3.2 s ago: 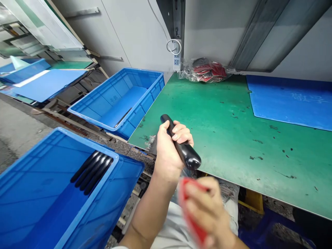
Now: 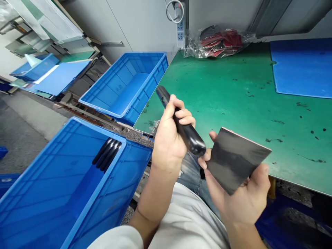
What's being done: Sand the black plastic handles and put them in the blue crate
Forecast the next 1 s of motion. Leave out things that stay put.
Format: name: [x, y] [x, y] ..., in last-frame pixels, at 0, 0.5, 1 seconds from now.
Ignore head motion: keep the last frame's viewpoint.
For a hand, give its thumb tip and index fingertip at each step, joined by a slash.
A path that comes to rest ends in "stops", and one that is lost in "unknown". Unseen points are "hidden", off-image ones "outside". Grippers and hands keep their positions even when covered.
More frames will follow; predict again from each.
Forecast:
red and gray sanding pad: [236, 159] [208, 178] hidden
black plastic handle: [181, 122] [185, 129] [196, 136]
left hand: [171, 99]/[174, 99] [179, 104]/[180, 107] [203, 132]/[204, 128]
right hand: [269, 165]/[229, 136] [202, 203]/[198, 182] unknown

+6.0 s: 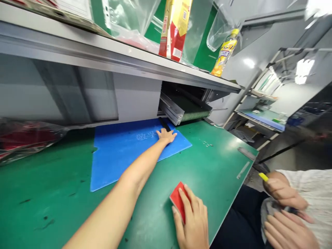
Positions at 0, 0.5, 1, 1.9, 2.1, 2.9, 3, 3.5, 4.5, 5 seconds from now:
red and gray sanding pad: [179, 199] [184, 200] outside hidden hidden hidden hidden hidden hidden hidden
black plastic handle: [165, 127] [147, 126] hidden hidden hidden hidden hidden hidden hidden hidden
left hand: [176, 134]/[172, 130] [148, 122]/[144, 110] unknown
right hand: [176, 208]/[181, 188] [181, 207]/[185, 190] outside unknown

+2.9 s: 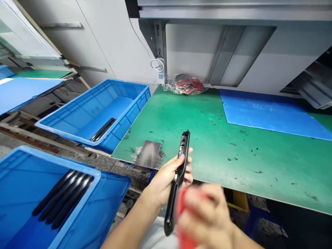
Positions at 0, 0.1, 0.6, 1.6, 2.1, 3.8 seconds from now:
red and gray sanding pad: [188, 216] [182, 190] [209, 146] [210, 153] [203, 156] [181, 197]
black plastic handle: [177, 181] [177, 181] [174, 172] [165, 158] [155, 164] hidden
left hand: [185, 156]/[189, 149] [188, 157]/[192, 151] [165, 152]/[177, 148] [151, 134]/[150, 147] [150, 135]/[141, 147] [174, 135]/[181, 136]
right hand: [201, 207]/[195, 179] [185, 212]/[179, 193] [212, 153]/[205, 142] [203, 153]/[208, 153] [196, 152]/[204, 150] [170, 248]/[164, 234]

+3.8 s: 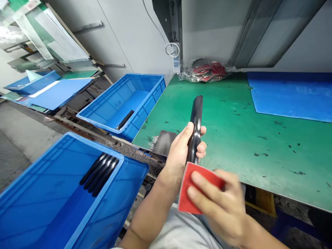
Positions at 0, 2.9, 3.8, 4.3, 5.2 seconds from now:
red and gray sanding pad: [199, 188] outside outside [274, 190] [253, 144]
black plastic handle: hidden outside outside [212, 169] [177, 171]
left hand: [192, 123]/[199, 125] outside outside [220, 143]/[218, 137] [180, 157]/[197, 151]
right hand: [187, 236]/[182, 221] outside outside [255, 219]/[257, 186] [262, 140]/[242, 133]

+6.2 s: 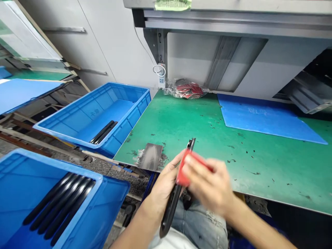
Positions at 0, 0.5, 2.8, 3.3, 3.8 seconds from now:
red and gray sanding pad: [191, 169] [213, 159] [218, 146] [220, 157] [222, 169]
black plastic handle: [175, 184] [166, 191] [168, 157] [169, 162] [176, 151]
right hand: [188, 196]/[179, 183] [221, 151]/[208, 145] [204, 166]/[207, 149] unknown

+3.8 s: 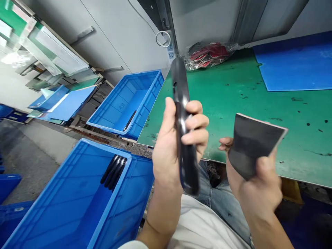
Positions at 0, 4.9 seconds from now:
left hand: [171, 104]/[185, 106] [274, 65]/[267, 65]

